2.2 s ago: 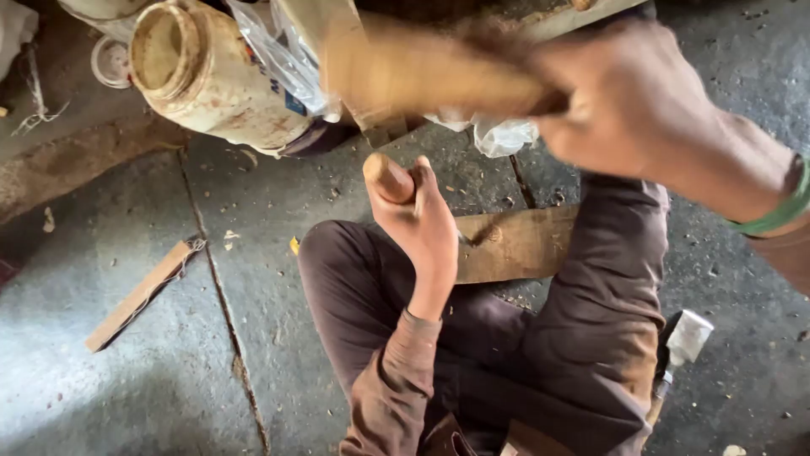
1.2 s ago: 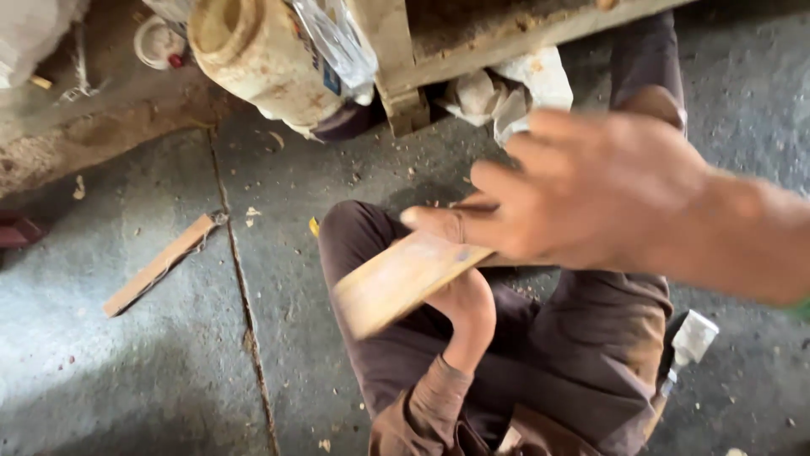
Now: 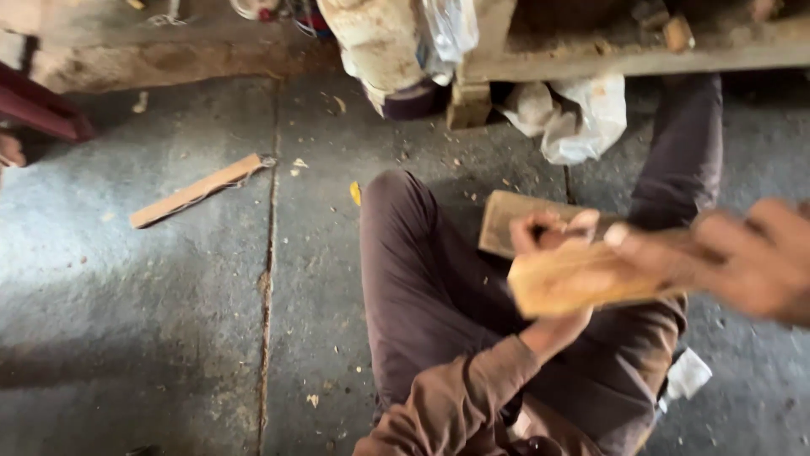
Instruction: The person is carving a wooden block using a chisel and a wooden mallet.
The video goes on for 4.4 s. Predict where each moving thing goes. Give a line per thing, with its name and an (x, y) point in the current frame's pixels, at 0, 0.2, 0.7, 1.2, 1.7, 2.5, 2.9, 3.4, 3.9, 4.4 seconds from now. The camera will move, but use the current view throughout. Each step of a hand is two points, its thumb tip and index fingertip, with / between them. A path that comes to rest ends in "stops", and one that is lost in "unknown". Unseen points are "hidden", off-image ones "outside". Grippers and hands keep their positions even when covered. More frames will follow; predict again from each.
wooden mallet: (614, 272) (655, 269) (728, 264) (735, 283) (740, 289) (736, 287) (570, 218) (521, 219) (525, 226) (653, 226)
narrow chisel with reddish-brown handle: (547, 236) (550, 235) (605, 156) (622, 173) (629, 186) (604, 205) (477, 194) (486, 206) (492, 206) (597, 202)
left hand: (593, 225)/(554, 215) (586, 206)/(551, 204) (648, 177)/(620, 173) (659, 203)/(645, 196) (653, 225)/(644, 209) (616, 236)/(614, 216) (458, 158)/(462, 165) (486, 196)/(487, 186) (497, 202)/(494, 203) (604, 226)/(602, 204)

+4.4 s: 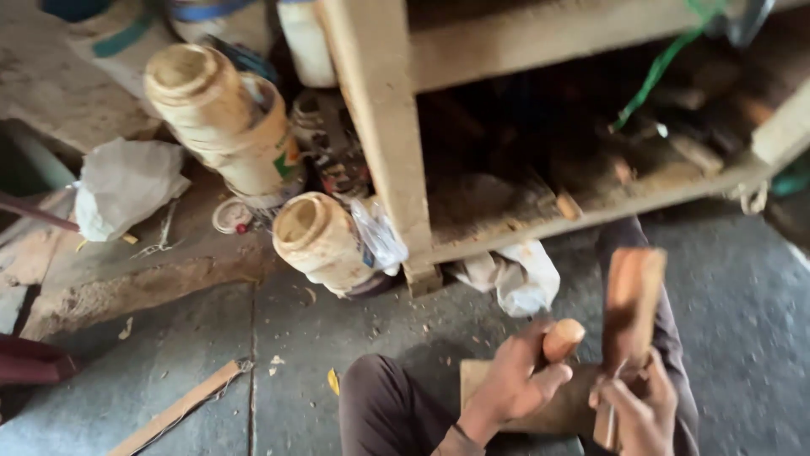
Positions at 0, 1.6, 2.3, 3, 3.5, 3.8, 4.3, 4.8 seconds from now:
wooden mallet: (626, 336) hidden hidden outside outside outside (654, 338) (621, 375)
narrow chisel with reddish-brown handle: (547, 352) (613, 387) (607, 373) (612, 342) (510, 293) (516, 308) stops
wide chisel with yellowish handle: outside outside outside outside outside outside (645, 433) (541, 321)
left hand: (566, 366)/(560, 340) (673, 426)/(667, 395) (661, 401)/(647, 387) (629, 349)/(616, 329) (534, 294)/(532, 273) (557, 319)/(564, 298) outside (554, 333)/(542, 310)

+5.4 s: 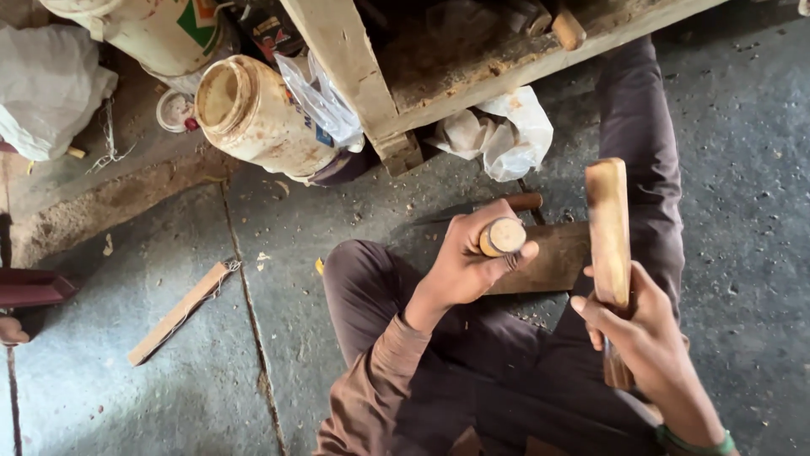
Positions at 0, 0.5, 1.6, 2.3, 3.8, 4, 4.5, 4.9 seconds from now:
wooden mallet: (611, 260) (566, 253) (741, 167) (714, 243) (728, 255) (728, 266) (696, 288) (746, 281)
wide chisel with yellowish handle: (497, 243) (459, 257) (455, 257) (564, 279) (541, 257) (539, 255) (540, 247) (531, 249)
left hand: (538, 251)/(516, 245) (528, 250)/(507, 248) (514, 248)/(491, 254) (610, 289)/(613, 260) (618, 270)/(611, 237) (620, 265)/(611, 235) (613, 254)/(604, 225) (612, 259)/(602, 228)
right hand: (580, 303)/(593, 279) (638, 304)/(651, 272) (694, 261)/(705, 248) (660, 307)/(677, 299) (655, 314)/(668, 316) (661, 322)/(683, 317) (663, 342)/(676, 332) (671, 343)/(681, 347)

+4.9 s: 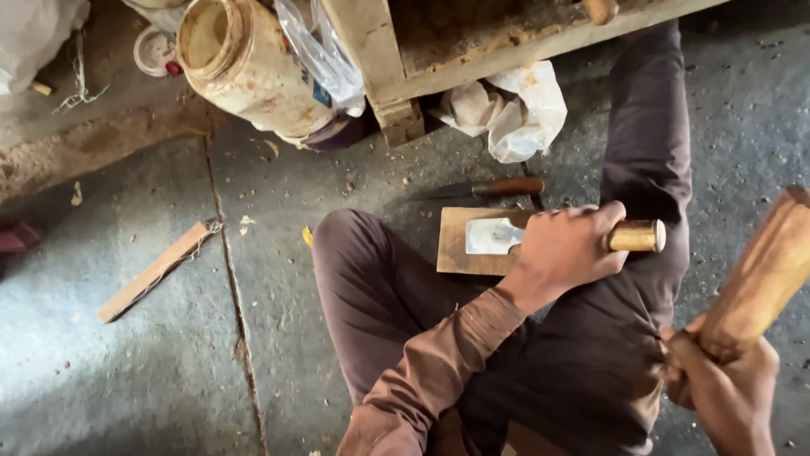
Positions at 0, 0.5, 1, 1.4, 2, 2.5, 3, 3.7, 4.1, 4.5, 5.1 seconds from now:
wooden mallet: (757, 285) (709, 282) (708, 280) (712, 278) (765, 341) (772, 337) (748, 269) (773, 289) (673, 268) (639, 270) (801, 344)
wide chisel with yellowish handle: (566, 236) (564, 209) (566, 215) (563, 217) (547, 216) (540, 220) (550, 224) (551, 221) (548, 228) (540, 222) (540, 183)
left hand: (622, 252)/(616, 219) (629, 222)/(612, 188) (624, 241)/(617, 217) (622, 244)/(613, 214) (582, 239)/(588, 193) (580, 243)/(585, 202) (588, 250)/(596, 203) (595, 248)/(597, 221) (590, 256)/(594, 230) (595, 248)/(596, 219) (592, 207)/(587, 196)
right hand: (669, 342)/(679, 347) (653, 334)/(666, 328) (654, 330)/(665, 324) (654, 330)/(666, 324) (688, 326)/(699, 351) (693, 335)/(697, 336) (665, 339)/(684, 324) (692, 329)/(698, 328) (665, 325)/(681, 306) (653, 322)/(666, 307) (752, 325)/(757, 350)

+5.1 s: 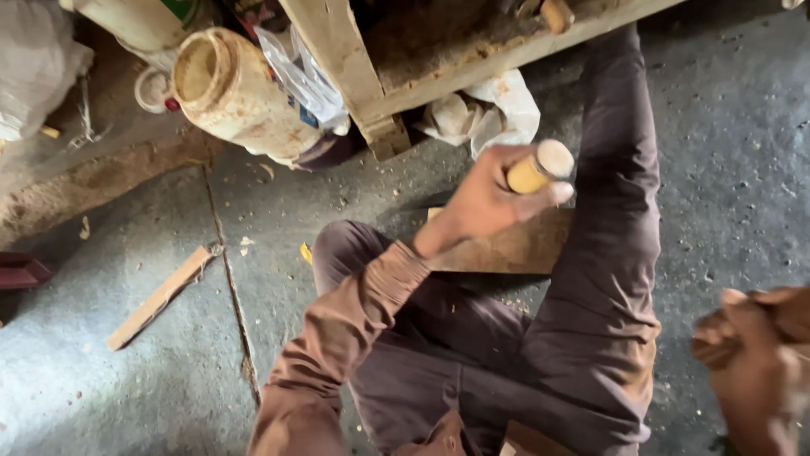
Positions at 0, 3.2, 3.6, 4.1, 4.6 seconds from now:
wooden mallet: (778, 317) hidden (730, 218) (676, 236) (686, 230)
wide chisel with yellowish handle: (516, 181) (528, 201) (515, 185) (462, 190) (488, 189)
left hand: (565, 199)/(561, 190) (567, 218)/(565, 182) (556, 195)/(552, 181) (507, 188)/(489, 174) (525, 202)/(514, 180)
right hand: (732, 303)/(738, 326) (766, 287)/(767, 274) (676, 278)/(703, 285) (646, 290)/(662, 293) (648, 287)/(664, 291)

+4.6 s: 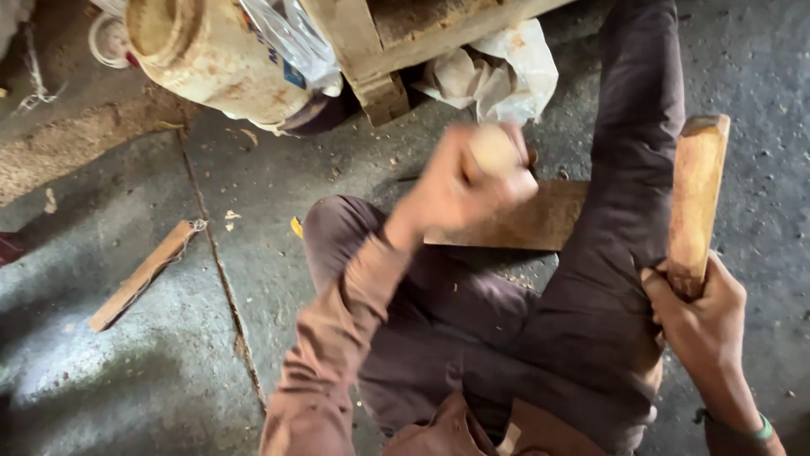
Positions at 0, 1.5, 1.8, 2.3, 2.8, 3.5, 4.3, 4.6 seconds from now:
wooden mallet: (694, 213) (725, 142) (726, 147) (740, 148) (741, 145) (753, 147) (750, 148) (749, 154)
narrow chisel with reddish-brown handle: (497, 154) (497, 154) (497, 154) (497, 154) (497, 154) (497, 154) (497, 154) (511, 132)
wide chisel with yellowish handle: (483, 171) (478, 121) (469, 140) (487, 288) (482, 270) (463, 144) (425, 150) (425, 150)
left hand: (526, 187)/(513, 161) (515, 74)/(504, 100) (506, 93)/(496, 111) (529, 335)/(512, 314) (524, 281)/(502, 286) (474, 160)/(480, 134) (507, 142)/(507, 143) (510, 154)/(509, 136)
right hand: (648, 274)/(664, 277) (669, 194)/(681, 186) (669, 206)/(674, 205) (659, 223)/(671, 225) (657, 224)/(670, 226) (666, 222)/(675, 227) (669, 215)/(680, 218) (673, 214)/(677, 218)

